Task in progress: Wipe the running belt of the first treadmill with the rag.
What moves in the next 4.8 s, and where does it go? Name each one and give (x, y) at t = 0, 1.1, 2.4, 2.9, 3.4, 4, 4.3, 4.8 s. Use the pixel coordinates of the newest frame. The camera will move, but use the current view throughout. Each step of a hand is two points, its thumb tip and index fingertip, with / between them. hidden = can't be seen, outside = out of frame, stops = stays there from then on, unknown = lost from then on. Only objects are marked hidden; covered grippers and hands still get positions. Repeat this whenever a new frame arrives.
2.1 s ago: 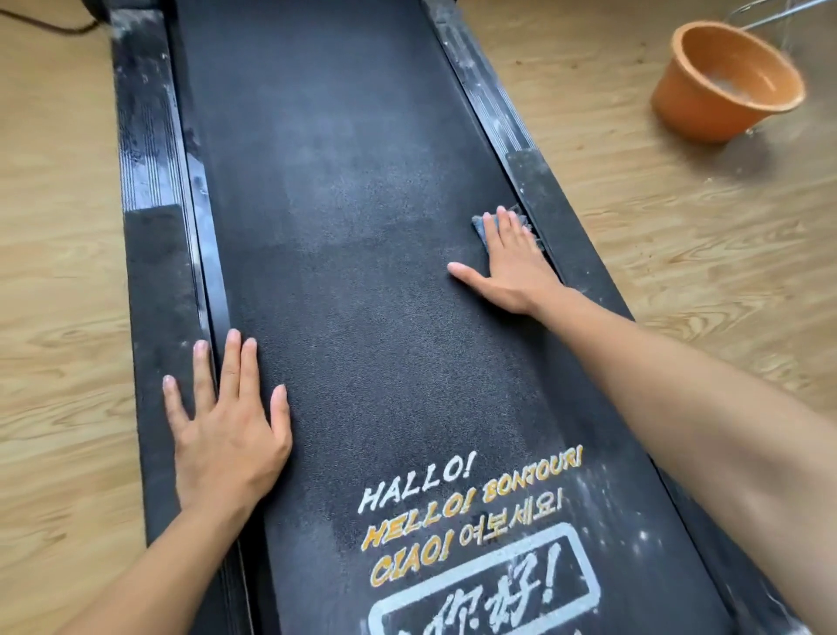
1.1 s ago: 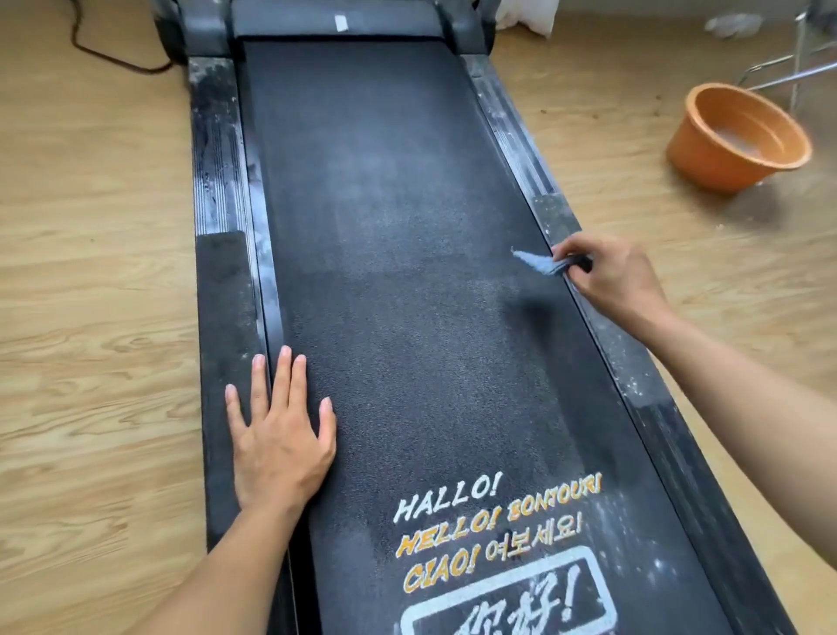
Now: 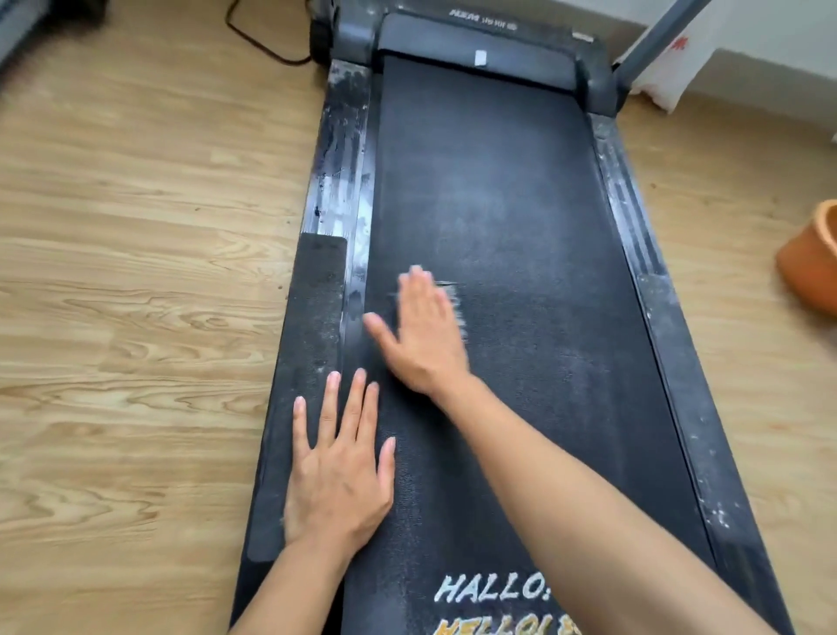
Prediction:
small blue-gray rag: (437, 306) (426, 358) (407, 453) (672, 481) (406, 497) (675, 577) (417, 524) (708, 590)
left hand: (384, 438)/(363, 384) (316, 450)/(325, 397) (295, 510)/(281, 449) (308, 508)/(282, 447) (283, 503)/(280, 451) (301, 506)/(289, 446) (294, 501)/(285, 445) (306, 509)/(286, 449)
right hand: (371, 316)/(410, 276) (358, 375)/(400, 324) (348, 518)/(363, 437) (609, 464)/(658, 439) (341, 557)/(356, 477) (599, 542)/(657, 517) (342, 591)/(374, 498) (646, 598)/(684, 547)

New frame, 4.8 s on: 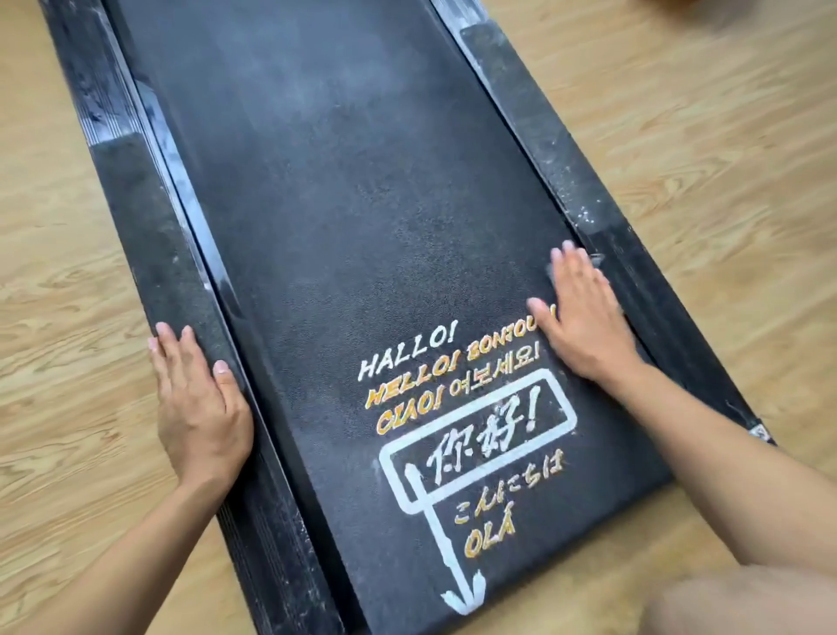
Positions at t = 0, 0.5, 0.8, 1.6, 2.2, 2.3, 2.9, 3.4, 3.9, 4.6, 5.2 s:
small blue-gray rag: (575, 272) (333, 333) (307, 373) (401, 343) (485, 330) (462, 377) (401, 398) (418, 422) (404, 409) (358, 420) (295, 413)
left hand: (214, 364)/(179, 332) (215, 372)/(183, 327) (211, 385)/(188, 328) (336, 316)/(359, 304) (487, 342)/(479, 340) (455, 382)/(458, 390) (345, 384)/(379, 397) (340, 363)/(371, 383) (380, 426)/(378, 383) (307, 400)/(326, 410) (230, 357)/(255, 324)
right hand: (530, 303)/(555, 253) (273, 403)/(292, 324) (267, 434)/(256, 374) (404, 339)/(420, 313) (508, 311)/(502, 311) (481, 349)/(473, 333) (457, 431)/(453, 406) (435, 441)/(412, 401) (426, 404)/(412, 382) (364, 415)/(377, 363) (293, 435)/(298, 406)

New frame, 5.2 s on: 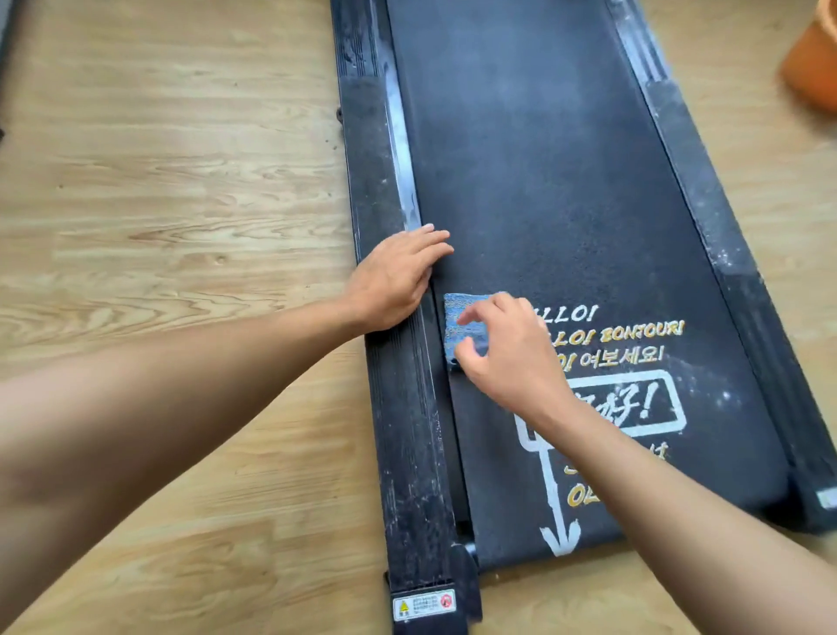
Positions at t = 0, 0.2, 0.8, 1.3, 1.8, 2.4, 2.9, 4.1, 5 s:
small blue-gray rag: (468, 325) (468, 315) (489, 453) (500, 474) (471, 324) (507, 264) (531, 397) (606, 494) (613, 344)
left hand: (423, 264)/(442, 249) (426, 271)/(445, 244) (424, 273)/(442, 245) (423, 270)/(441, 229) (430, 252)/(445, 233) (442, 270)/(452, 241) (477, 318)/(458, 267) (473, 314)/(458, 269) (476, 363)/(479, 314)
right hand: (468, 340)/(466, 323) (436, 319)/(462, 282) (458, 461)/(470, 406) (473, 488)/(481, 429) (442, 328)/(465, 283) (476, 260)/(508, 224) (492, 392)/(519, 349) (566, 492)/(597, 442) (578, 388)/(588, 329)

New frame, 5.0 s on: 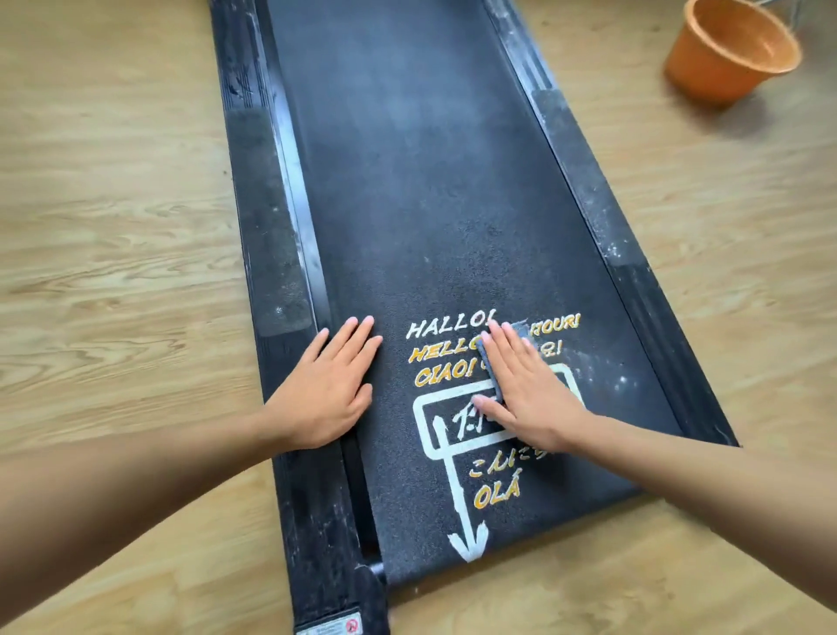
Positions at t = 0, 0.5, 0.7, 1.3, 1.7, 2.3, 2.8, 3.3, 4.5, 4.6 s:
small blue-gray rag: (507, 346) (510, 350) (491, 301) (545, 314) (623, 455) (608, 374) (588, 303) (652, 424) (487, 324) (500, 290)
left hand: (368, 381)/(377, 331) (408, 405)/(376, 355) (408, 405)/(377, 354) (406, 405)/(376, 354) (408, 405)/(376, 355) (408, 406)/(376, 356) (408, 407)/(377, 356) (407, 406)/(375, 356) (385, 399)/(372, 358) (389, 400)/(372, 358)
right hand: (478, 392)/(487, 333) (458, 380)/(487, 326) (467, 325)/(474, 283) (486, 336)/(520, 291) (572, 506)/(592, 434) (557, 424)/(580, 355) (546, 343)/(561, 289) (603, 469)/(620, 404) (449, 364)/(458, 318) (485, 309)/(478, 285)

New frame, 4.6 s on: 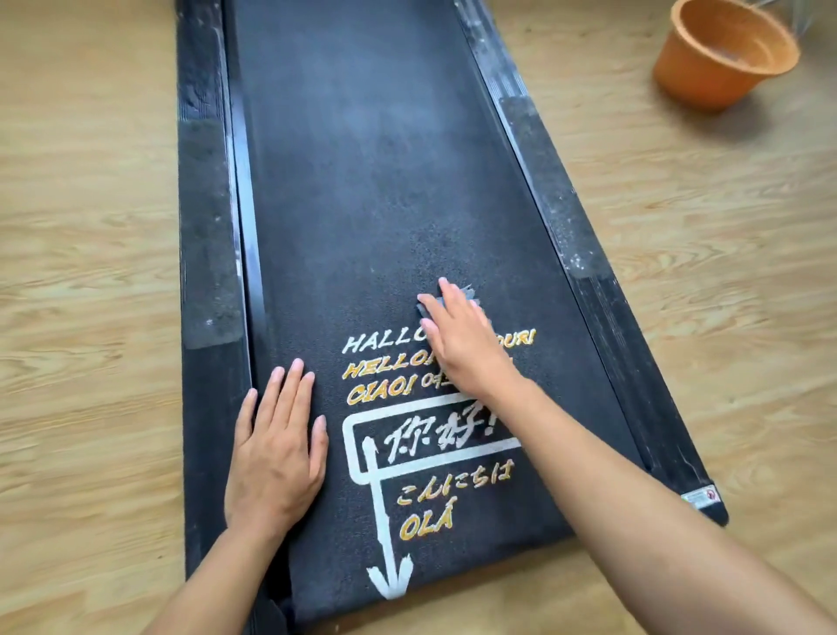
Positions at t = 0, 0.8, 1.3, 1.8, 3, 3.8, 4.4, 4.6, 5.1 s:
small blue-gray rag: (447, 304) (540, 276) (470, 279) (379, 300) (503, 325) (325, 437) (523, 417) (356, 432) (612, 429)
left hand: (316, 418)/(302, 374) (322, 421)/(303, 375) (302, 417)/(298, 375) (236, 441)/(206, 412) (210, 449)/(204, 398) (210, 446)/(204, 396) (214, 441)/(200, 398) (211, 444)/(201, 397) (252, 447)/(233, 401)
right hand: (428, 323)/(426, 298) (557, 308)/(543, 289) (397, 275)/(446, 241) (323, 342)/(346, 284) (456, 365)/(470, 305) (302, 528)/(283, 452) (447, 457)/(492, 391) (297, 493)/(321, 421) (545, 466)/(570, 405)

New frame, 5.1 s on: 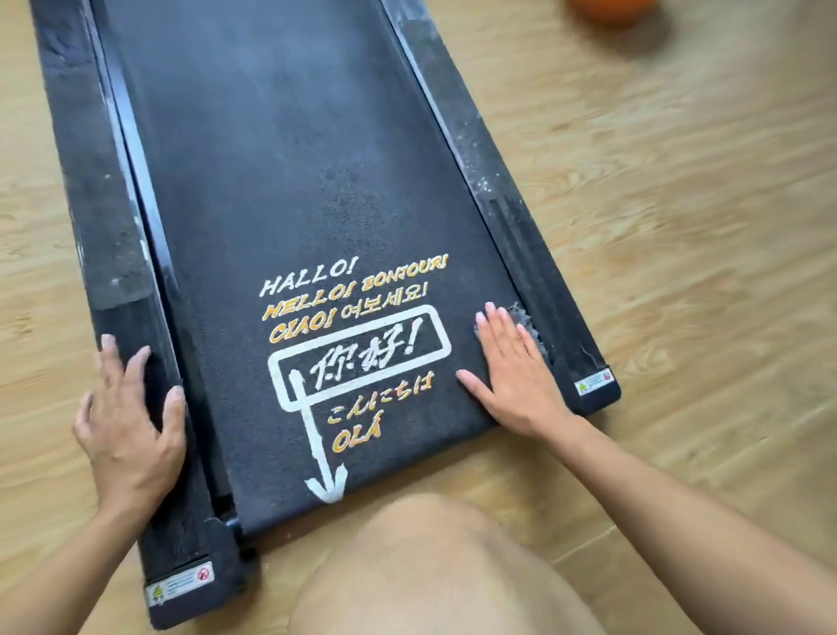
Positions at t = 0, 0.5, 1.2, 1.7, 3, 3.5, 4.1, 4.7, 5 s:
small blue-gray rag: (517, 331) (291, 421) (520, 370) (384, 351) outside outside outside outside outside
left hand: (175, 390)/(150, 352) (162, 391)/(150, 349) (162, 392)/(154, 353) (175, 391)/(158, 353) (46, 4)/outside outside outside outside (42, 11)/outside
right hand: (461, 372)/(482, 316) (230, 501)/(249, 419) (473, 411)/(484, 360) (380, 370)/(371, 333) outside outside outside outside outside

